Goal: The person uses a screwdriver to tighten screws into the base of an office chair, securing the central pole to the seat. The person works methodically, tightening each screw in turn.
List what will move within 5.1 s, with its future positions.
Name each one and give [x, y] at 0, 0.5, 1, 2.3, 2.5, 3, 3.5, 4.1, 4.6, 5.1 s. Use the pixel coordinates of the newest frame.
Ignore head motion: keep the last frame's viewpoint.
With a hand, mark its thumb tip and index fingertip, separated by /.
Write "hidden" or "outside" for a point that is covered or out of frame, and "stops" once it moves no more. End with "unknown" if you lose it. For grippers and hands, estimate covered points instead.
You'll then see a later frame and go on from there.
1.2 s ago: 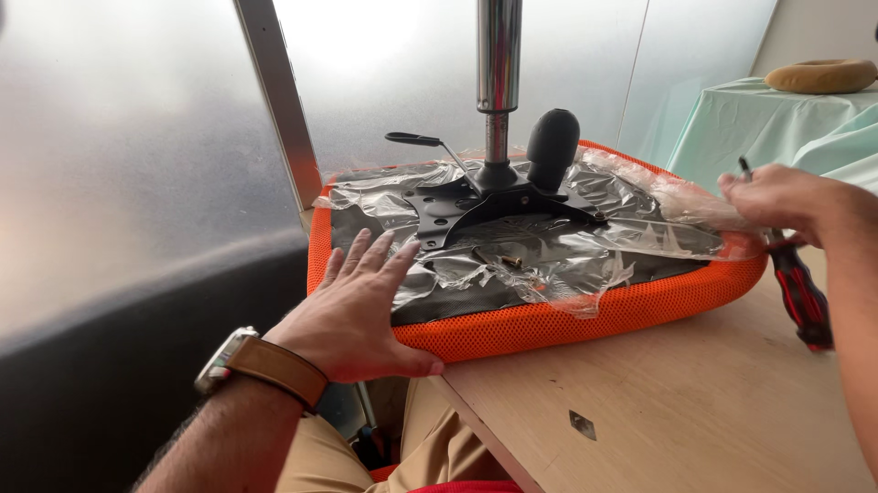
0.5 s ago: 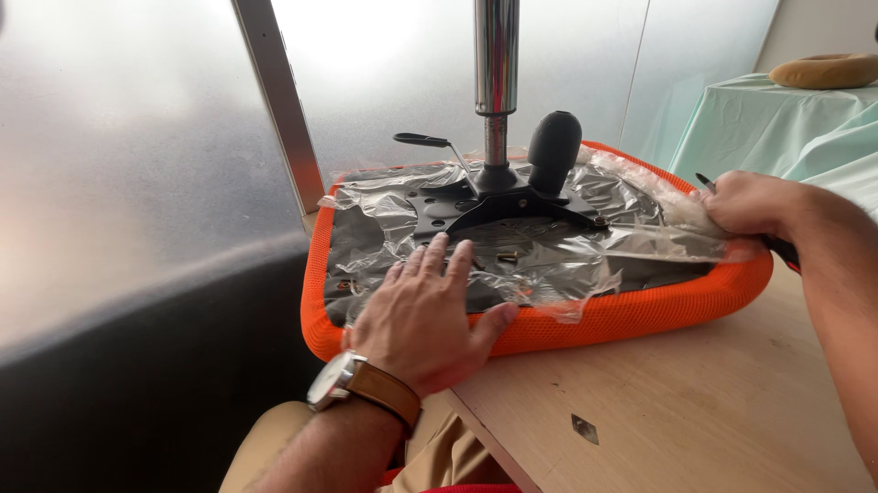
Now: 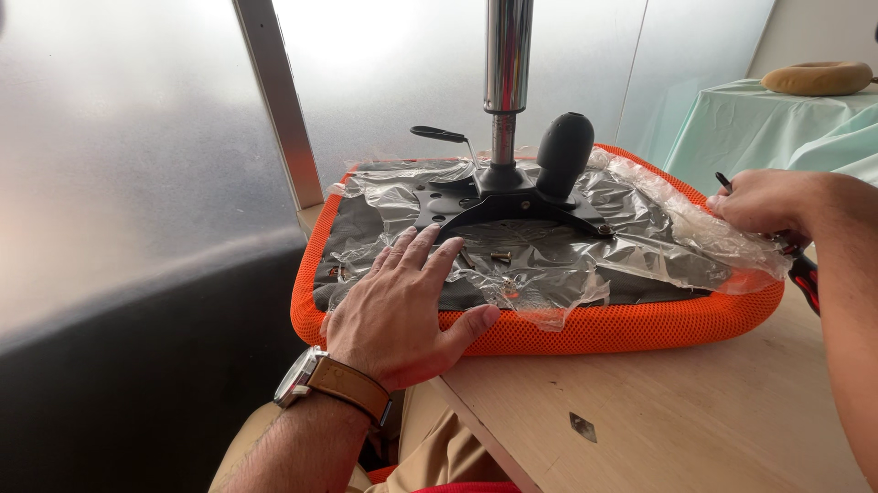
red and black screwdriver: [796, 263] [763, 101] [508, 160] [339, 217] [340, 218] [351, 170] [391, 112] [402, 120] [395, 125] [417, 130]
left hand: [495, 315]/[450, 236] [587, 230]/[532, 169] [465, 167]/[460, 160] [317, 194]/[318, 196] [318, 195]/[321, 197] [350, 146]/[342, 144] [406, 93]/[395, 82] [413, 120]/[358, 40] [401, 122]/[336, 30] [425, 127]/[376, 34]
right hand: [711, 202]/[726, 221] outside [570, 118]/[525, 167] [451, 224]/[441, 216] [433, 224]/[430, 212] [434, 239]/[430, 224] [429, 240]/[426, 226] stops

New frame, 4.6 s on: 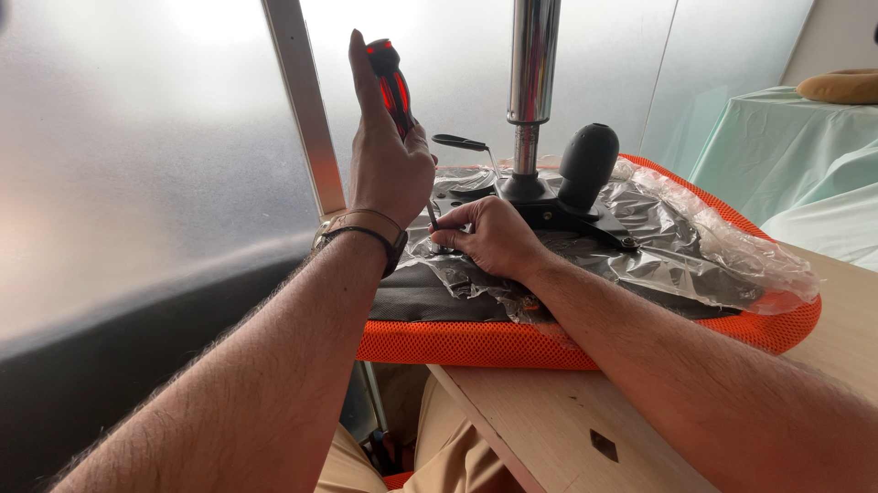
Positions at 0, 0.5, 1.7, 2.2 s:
red and black screwdriver: [406, 131] [428, 136] [425, 126] [429, 119]
left hand: [412, 128]/[350, 39] [436, 134]/[389, 43] [435, 125]/[378, 43] [439, 124]/[425, 73]

